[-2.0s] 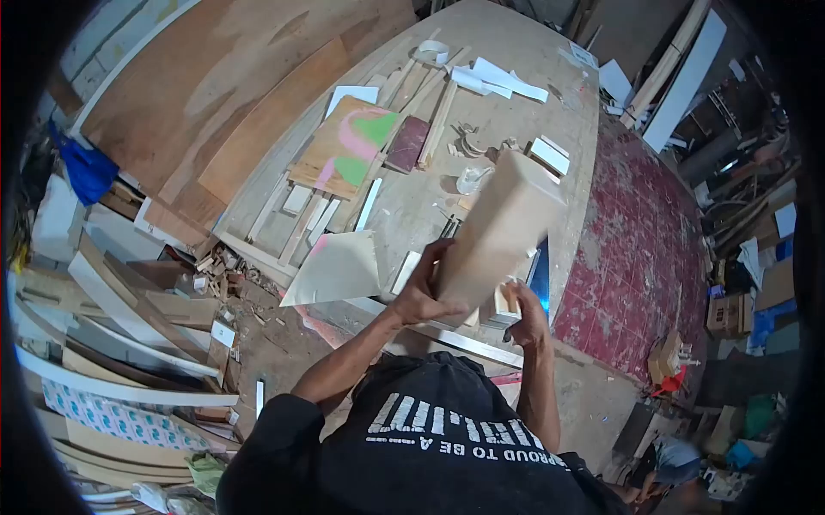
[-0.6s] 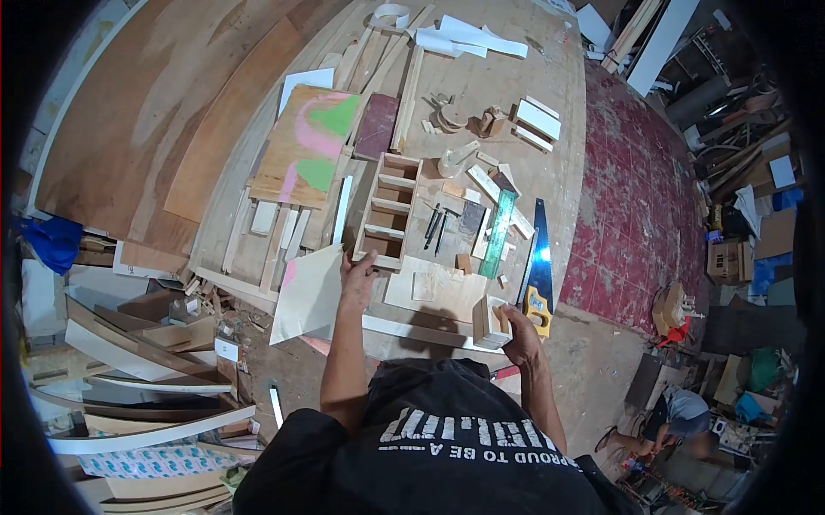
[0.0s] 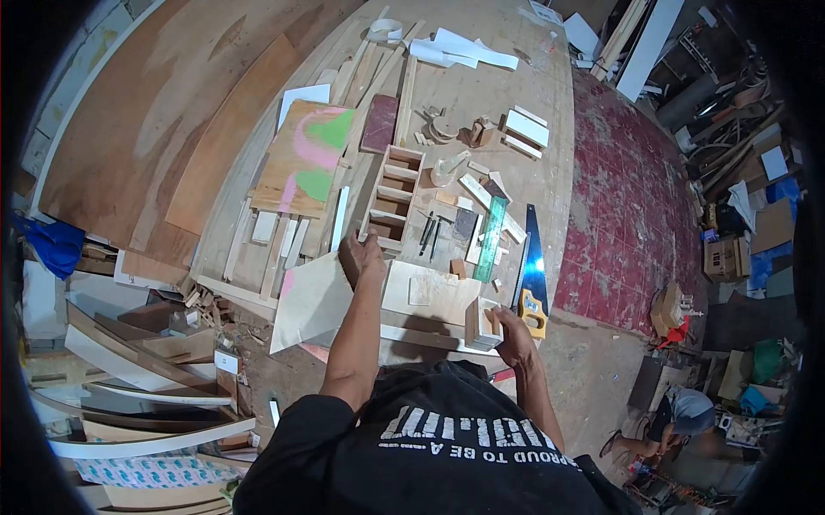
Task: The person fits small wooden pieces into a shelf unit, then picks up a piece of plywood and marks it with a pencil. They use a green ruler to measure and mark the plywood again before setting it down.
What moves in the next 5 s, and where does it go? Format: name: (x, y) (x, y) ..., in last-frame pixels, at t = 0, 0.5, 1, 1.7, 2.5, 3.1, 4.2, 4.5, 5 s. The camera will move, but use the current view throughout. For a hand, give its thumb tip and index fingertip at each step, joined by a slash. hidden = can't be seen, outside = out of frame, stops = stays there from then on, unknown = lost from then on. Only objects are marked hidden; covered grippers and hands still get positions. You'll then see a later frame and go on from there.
small wooden drawer box: (489, 322) (444, 302) (412, 329) (413, 343) (498, 352) (503, 337) (430, 315) (453, 301) (460, 307)
small wooden drawer box: (474, 326) (434, 314) (417, 340) (404, 353) (484, 363) (490, 349) (420, 328) (444, 310) (450, 316)
left hand: (373, 230)/(356, 231) (425, 314)/(421, 282) (401, 347)/(395, 323) (404, 360)/(383, 324) (492, 366)/(487, 339) (512, 386)/(479, 313) (438, 348)/(399, 300) (336, 336)/(313, 326) (283, 327)/(291, 325)
right hand: (498, 308)/(486, 306) (461, 294)/(463, 290) (423, 342)/(431, 305) (425, 360)/(422, 346) (499, 378)/(496, 354) (505, 364)/(498, 342) (434, 338)/(431, 326) (456, 322)/(460, 302) (466, 329)/(468, 310)

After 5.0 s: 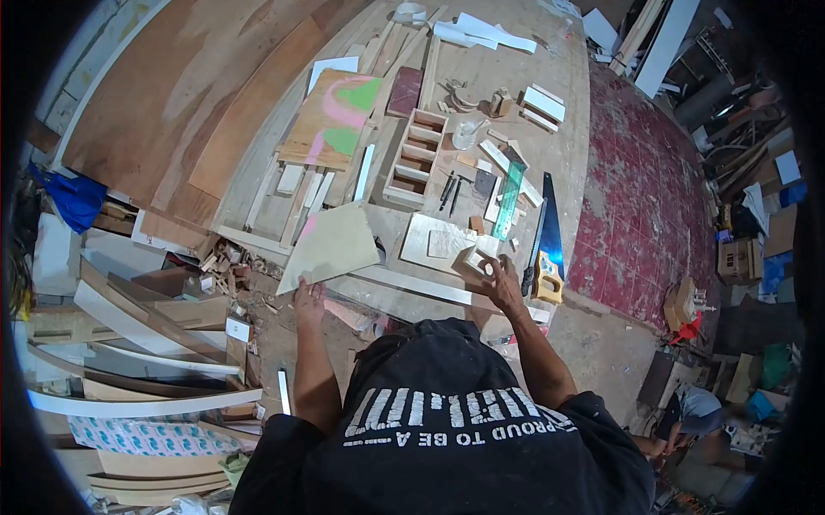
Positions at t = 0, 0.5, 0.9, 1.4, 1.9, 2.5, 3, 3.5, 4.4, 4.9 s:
small wooden drawer box: (478, 259) hidden hidden hidden (484, 263) (505, 253) (497, 250) (456, 266) (452, 269) (440, 287)
angular plywood piece with pink paint: (331, 246) (397, 244) (440, 243) (438, 211) (371, 229) (388, 233) (424, 232) (424, 243) (421, 244) (421, 250)
left hand: (300, 275)/(308, 276) (341, 257)/(340, 248) (356, 241)/(382, 235) (411, 259)/(407, 238) (347, 261)/(331, 245) (373, 266)/(350, 250) (417, 263)/(399, 239) (429, 264)/(392, 232) (426, 273)/(403, 240) (413, 286)/(387, 252)
right hand: (483, 282)/(486, 262) (457, 237)/(463, 216) (461, 282)/(455, 274) (502, 283)/(510, 260) (490, 281)/(503, 256) (510, 268)/(501, 255) (492, 273)/(496, 245) (449, 292)/(469, 246) (458, 296)/(457, 251) (446, 318)/(441, 261)

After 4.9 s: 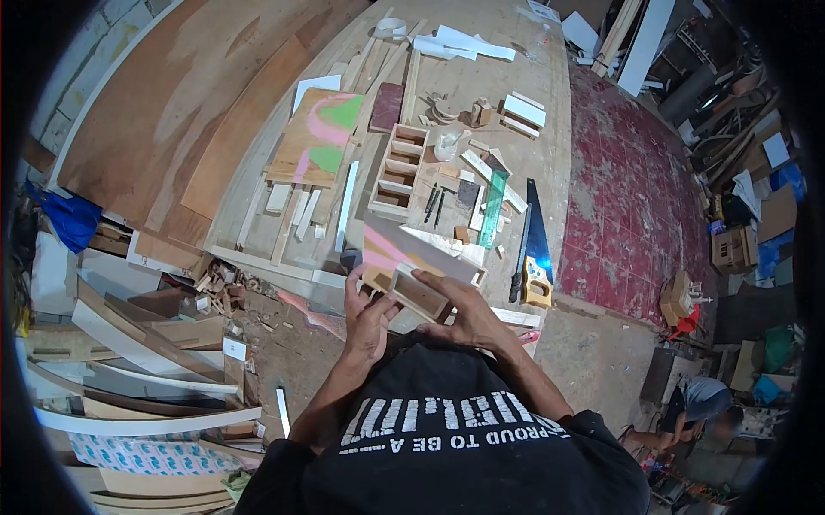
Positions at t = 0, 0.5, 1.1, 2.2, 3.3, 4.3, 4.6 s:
small wooden drawer box: (420, 295) (408, 296) (408, 267) (408, 235) (434, 237) (397, 190) (391, 185)
angular plywood piece with pink paint: (402, 261) (375, 303) (398, 305) (388, 273) (347, 271) (360, 257) (361, 253)
left hand: (395, 295)/(369, 265) (382, 313)/(359, 290) (386, 284)/(383, 263) (387, 249)/(392, 231) (342, 239)/(342, 235) (386, 199)/(385, 185) (378, 190)/(377, 181)
right hand: (429, 325)/(419, 270) (416, 326)/(408, 279) (418, 286)/(409, 258) (420, 238)/(411, 234) (448, 238)/(446, 238) (407, 188)/(410, 196) (401, 182)/(403, 188)

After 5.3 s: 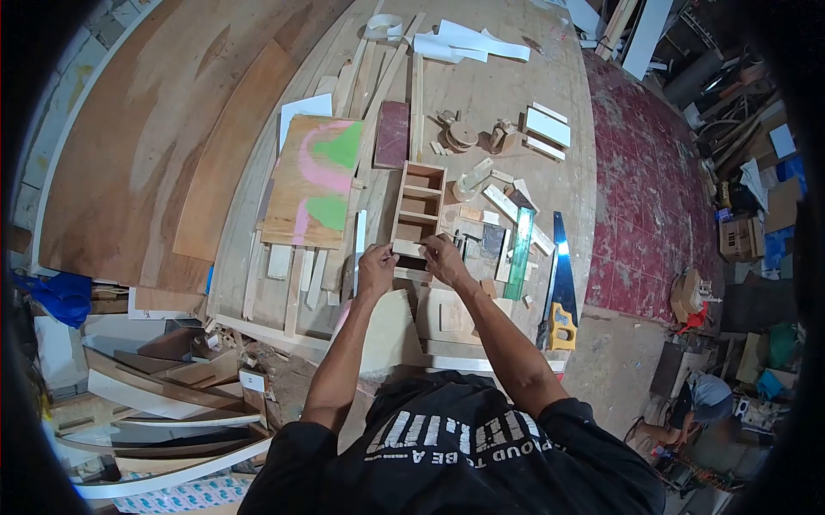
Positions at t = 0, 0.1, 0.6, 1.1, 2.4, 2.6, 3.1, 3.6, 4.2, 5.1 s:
small wooden drawer box: (409, 248) (407, 248) (408, 251) (408, 249) (408, 248) (408, 249) (409, 249) (408, 252) (464, 293) (461, 305)
angular plywood piece with pink paint: (389, 330) (390, 329) (390, 328) (384, 329) (384, 329) (384, 329) (384, 329) (384, 329) (376, 335) (399, 392)
left hand: (395, 256)/(392, 245) (393, 257)/(392, 244) (397, 260)/(394, 240) (405, 257)/(394, 228) (399, 259)/(401, 235) (400, 258)/(401, 235) (400, 259)/(400, 235) (402, 259)/(390, 227) (377, 302)/(380, 294) (386, 352)/(384, 343)
right hand: (422, 251)/(422, 243) (422, 255)/(420, 243) (421, 261)/(421, 246) (422, 261)/(424, 246) (424, 263)/(422, 247) (423, 262)/(421, 249) (420, 261)/(426, 247) (421, 261)/(426, 245) (475, 293)/(482, 290) (538, 353)/(538, 348)

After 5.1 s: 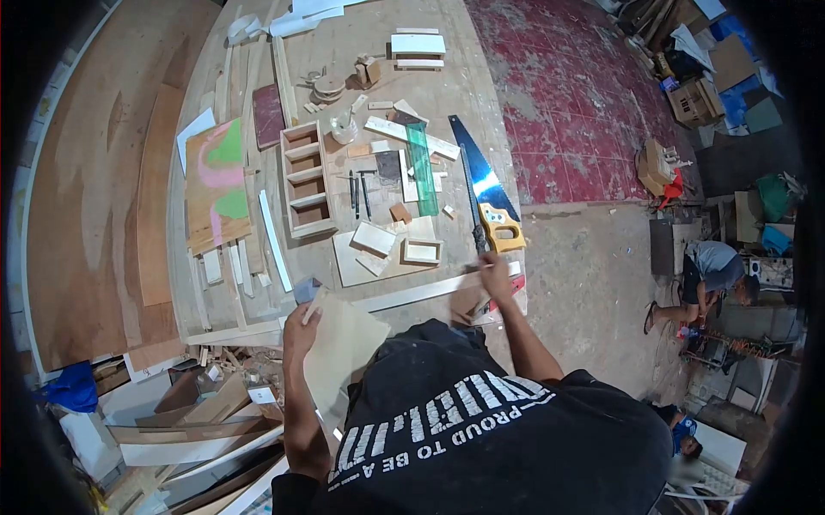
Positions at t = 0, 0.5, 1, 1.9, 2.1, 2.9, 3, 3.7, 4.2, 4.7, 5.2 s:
angular plywood piece with pink paint: (342, 345) (331, 358) (326, 383) (333, 397) (331, 403) (332, 360) (335, 351) (332, 372) (325, 382) stops
red utility knife: (508, 291) (500, 298) (448, 222) (456, 235) stops
gray sandpaper piece: (307, 291) (307, 291) (307, 291) (307, 291) (305, 293) (314, 297) (319, 285) (284, 301) (282, 310) (274, 314) (274, 307)
small wooden block: (370, 264) (370, 264) (370, 264) (312, 299) (309, 295) (306, 294) (310, 289) (273, 307) (274, 309) (275, 321) (274, 317)
left hand: (318, 310)/(315, 302) (302, 332)/(292, 325) (297, 359)/(284, 352) (297, 376)/(297, 377) (294, 383)/(296, 386) (295, 300)/(310, 297) (296, 295)/(308, 292) (266, 317)/(272, 311) (263, 325)/(273, 321) (261, 333)/(268, 333) (269, 330)/(270, 330)
right hand: (480, 261)/(479, 256) (501, 305)/(497, 295) (449, 235)/(461, 231) (319, 319)/(313, 298) (314, 312)/(306, 294) (308, 313)/(300, 290) (312, 311)/(305, 288) (275, 324)/(281, 307) (276, 328)/(274, 312) (271, 342)/(267, 325) (268, 334)/(264, 319)

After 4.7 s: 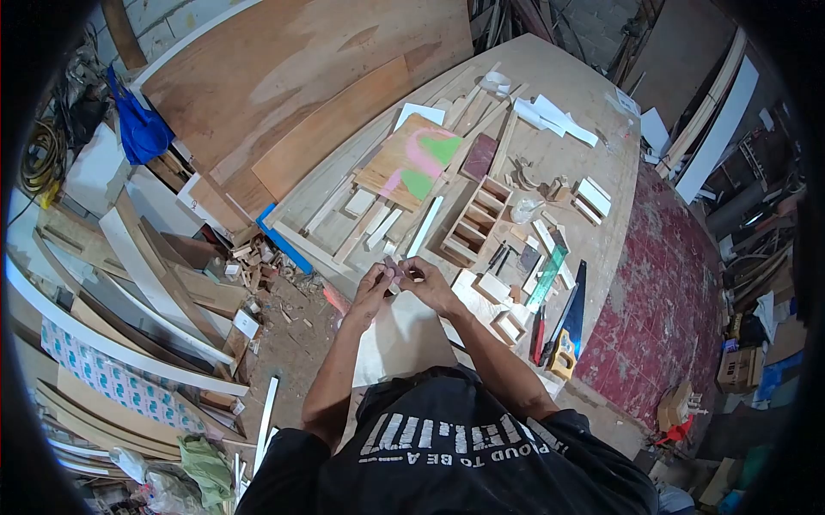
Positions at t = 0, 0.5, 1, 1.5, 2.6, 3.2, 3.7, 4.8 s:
angular plywood piece with pink paint: (404, 341) (405, 339) (404, 340) (406, 338) (404, 338) (416, 353) (414, 353) (424, 354)
gray sandpaper piece: (396, 272) (400, 268) (401, 272) (432, 264) (457, 329) (449, 304) (457, 313) (451, 318)
small wooden block: (401, 274) (402, 272) hidden hidden (451, 326) hidden hidden hidden
left hand: (392, 269)/(393, 275) (396, 274)/(398, 275) (399, 280)/(398, 279) (411, 280)/(412, 288) (426, 277)/(412, 291) (433, 296)/(420, 308) (427, 297)/(416, 307) (438, 293)/(425, 301)
right hand: (395, 281)/(399, 270) (400, 274)/(401, 264) (404, 278)/(408, 275) (435, 270)/(433, 265) (460, 349)/(460, 332) (453, 315)/(455, 303) (452, 326)/(454, 316) (454, 334)/(455, 321)

